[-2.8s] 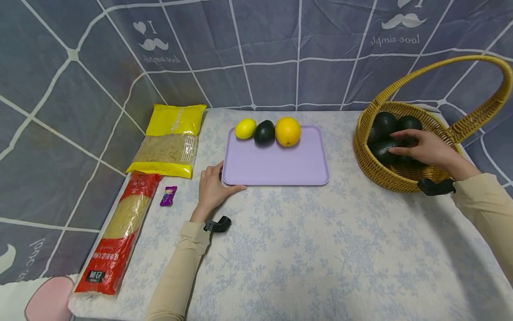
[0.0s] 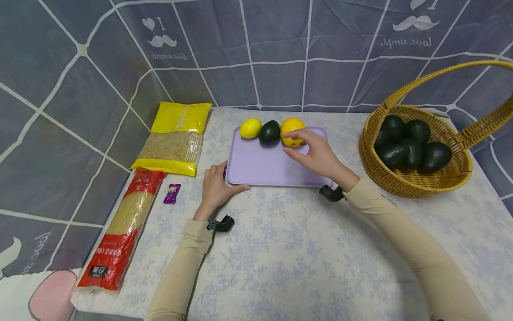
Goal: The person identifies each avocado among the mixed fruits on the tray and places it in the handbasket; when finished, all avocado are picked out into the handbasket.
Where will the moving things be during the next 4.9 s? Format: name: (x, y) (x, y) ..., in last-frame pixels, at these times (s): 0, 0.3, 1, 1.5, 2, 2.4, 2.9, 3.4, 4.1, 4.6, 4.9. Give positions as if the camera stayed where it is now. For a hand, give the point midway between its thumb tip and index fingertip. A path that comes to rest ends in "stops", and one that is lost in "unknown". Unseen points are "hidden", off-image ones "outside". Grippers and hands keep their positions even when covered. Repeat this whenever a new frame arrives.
right hand: (283, 144) (271, 133) (263, 129) (263, 132) (263, 134) (262, 135) (262, 136) (262, 137) (262, 140) stops

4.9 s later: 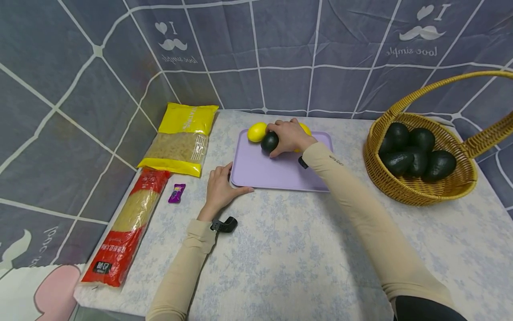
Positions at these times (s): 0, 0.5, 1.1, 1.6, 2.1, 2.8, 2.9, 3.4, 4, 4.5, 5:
dark green avocado: (271, 142) (270, 136) (273, 120) (281, 108) (283, 108) (323, 102) (335, 102) (395, 110) (442, 127) (443, 146) (431, 168)
right hand: (265, 145) (265, 138) (267, 122) (275, 107) (283, 101) (327, 94) (340, 95) (405, 103) (451, 119) (447, 138) (430, 159)

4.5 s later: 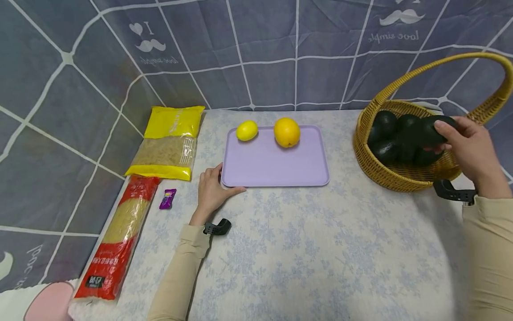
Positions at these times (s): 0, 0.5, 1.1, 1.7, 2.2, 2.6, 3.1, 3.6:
dark green avocado: (430, 132) (420, 155) (415, 166) (415, 166) (416, 170) stops
right hand: (433, 123) (418, 146) (409, 158) (415, 156) (420, 162) (420, 162) (421, 163) (425, 157)

